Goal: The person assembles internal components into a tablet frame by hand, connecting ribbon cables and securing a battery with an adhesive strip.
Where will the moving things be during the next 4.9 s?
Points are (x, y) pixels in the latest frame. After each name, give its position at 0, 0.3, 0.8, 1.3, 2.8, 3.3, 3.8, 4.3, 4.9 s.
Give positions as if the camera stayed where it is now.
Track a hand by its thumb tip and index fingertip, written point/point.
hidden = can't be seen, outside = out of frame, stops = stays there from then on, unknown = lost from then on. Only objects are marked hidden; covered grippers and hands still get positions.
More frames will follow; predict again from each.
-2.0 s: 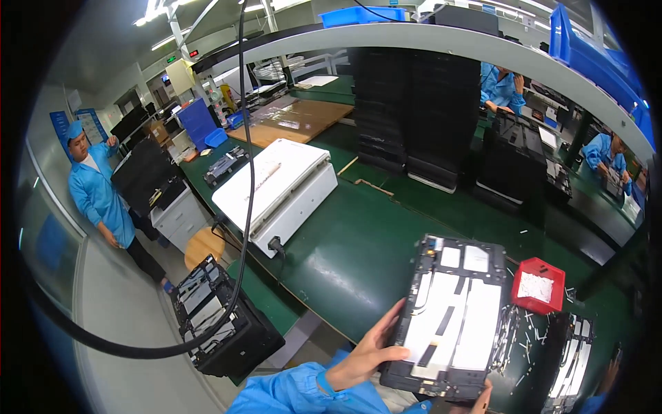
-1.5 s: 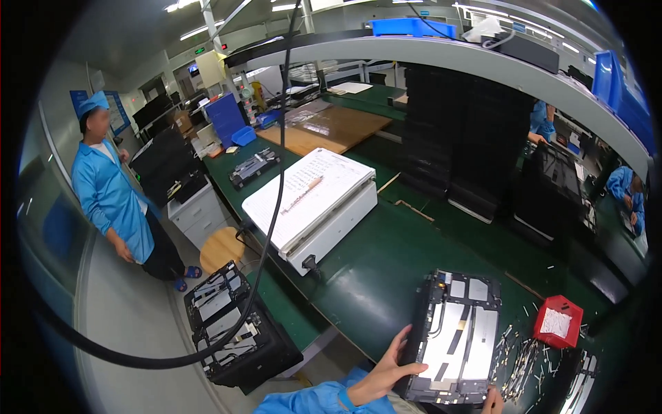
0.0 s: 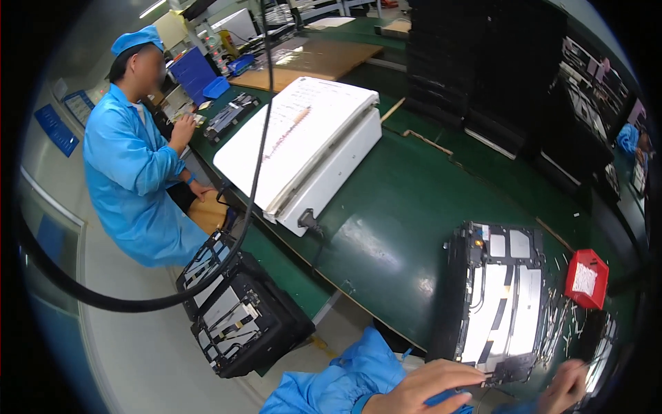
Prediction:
thin black ribbon cable: hidden hidden hidden hidden (517, 322) (509, 315) (516, 322) (488, 319) (467, 304)
left hand: (465, 394)/(477, 372) outside/(479, 403) outside (470, 413)/(471, 408) (429, 371)/(431, 377) (451, 362)/(442, 349) (442, 359)/(437, 353) stops
right hand: (574, 368)/(570, 363) (506, 399)/(509, 395) (552, 396)/(545, 390) (571, 333)/(572, 329) (470, 364)/(478, 356) (472, 363)/(480, 352) (471, 366)/(478, 358) (473, 365)/(479, 355) (465, 365)/(471, 353)

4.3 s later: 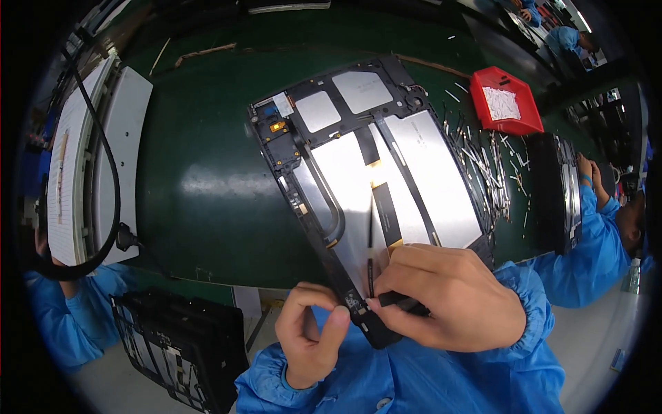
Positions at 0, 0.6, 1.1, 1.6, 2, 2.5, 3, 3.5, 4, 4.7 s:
thin black ribbon cable: (370, 230) (327, 222) (340, 367) (339, 321) (346, 339) (353, 318) (361, 293) (301, 296) (364, 251) (364, 247)
left hand: (345, 310)/(332, 307) (351, 309)/(337, 307) (347, 311)/(334, 305) (328, 338)/(320, 332) (342, 342)/(338, 334) (371, 342)/(356, 313) (354, 270)/(352, 259) (355, 273)/(357, 258) (358, 240)/(355, 224) (362, 238)/(357, 227)
right hand: (389, 310)/(391, 289) (379, 312)/(375, 293) (364, 347)/(355, 331) (387, 357)/(362, 341) (382, 343)/(357, 325) (513, 234)/(511, 206) (489, 241)/(471, 212) (400, 315)/(383, 297) (401, 317)/(379, 299) (396, 312)/(375, 302)

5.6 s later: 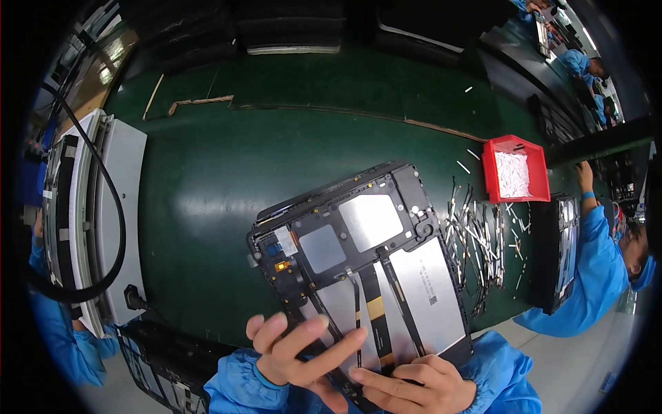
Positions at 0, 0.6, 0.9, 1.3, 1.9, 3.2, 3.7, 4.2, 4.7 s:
black and silver tablet frame: (367, 295) (367, 305) (368, 304) (368, 301) (372, 297) outside hidden hidden hidden
thin black ribbon cable: hidden hidden hidden hidden hidden hidden (494, 262) (489, 311) outside
left hand: outside/(354, 337) (352, 403)/(356, 331) (354, 409)/(359, 339) (340, 399)/(362, 341) (328, 384)/(296, 321) (281, 322)/(280, 307) (279, 325)/(275, 306) (330, 408)/(317, 382) outside/(365, 395)
right hand: (391, 395)/(376, 389) outside/(366, 382) outside/(362, 376) outside/(364, 380) (446, 319)/(455, 275) outside (490, 265)/(493, 253) (487, 320)/(488, 314) outside/(376, 409)

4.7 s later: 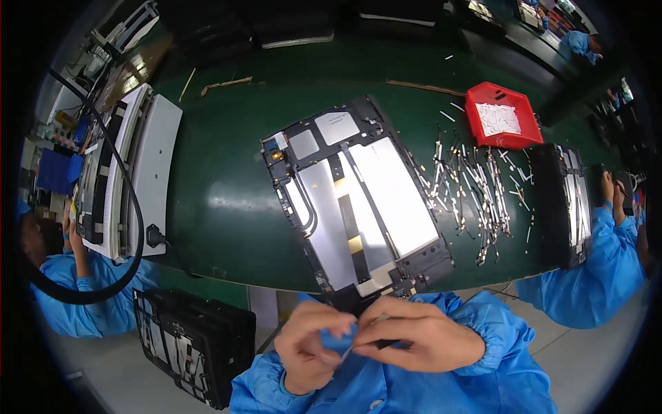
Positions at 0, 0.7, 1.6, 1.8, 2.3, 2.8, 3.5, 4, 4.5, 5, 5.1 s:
thin black ribbon cable: (350, 350) (407, 230) (362, 212) (358, 213) (332, 218) (318, 259) (332, 302) (317, 303) (302, 303) (297, 272) (296, 269)
left hand: (346, 351)/(346, 316) (285, 325)/(324, 295) (333, 291)/(312, 272) (325, 290)/(312, 273) (318, 290)/(313, 281) (329, 293)/(318, 288) (331, 319)/(329, 306) (341, 307)/(338, 295) (336, 279)/(322, 267) (330, 263)/(323, 252) (330, 261)/(323, 251)
right hand: (365, 351)/(359, 339) (365, 281)/(371, 271) (350, 283)/(350, 267) (349, 283)/(348, 265) (347, 289)/(346, 275) (343, 292)/(340, 278) (335, 323)/(329, 305) (490, 198)/(484, 184) (422, 256)/(410, 232) (365, 297)/(349, 278) (364, 297)/(348, 279)

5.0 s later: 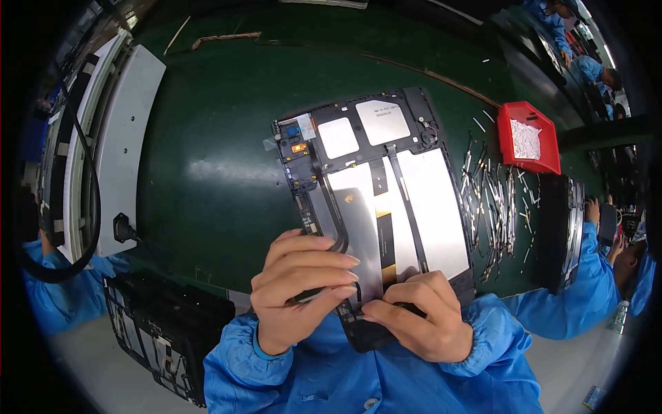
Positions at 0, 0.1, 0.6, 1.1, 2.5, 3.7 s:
black and silver tablet frame: (374, 215) (374, 215) (374, 215) (374, 209) (381, 213) (509, 26)
thin black ribbon cable: (310, 294) (310, 290) (363, 272) (363, 267) (362, 234) (491, 7)
left hand: (353, 286)/(348, 276) (353, 284)/(349, 275) (361, 256)/(361, 249) (361, 255)/(362, 247) (336, 255)/(349, 211) (240, 227)/(209, 166)
right hand: (387, 322)/(374, 304) (386, 323)/(373, 305) (386, 326)/(370, 308) (386, 328)/(370, 311) (356, 357)/(362, 297) (576, 46)/(543, 30)

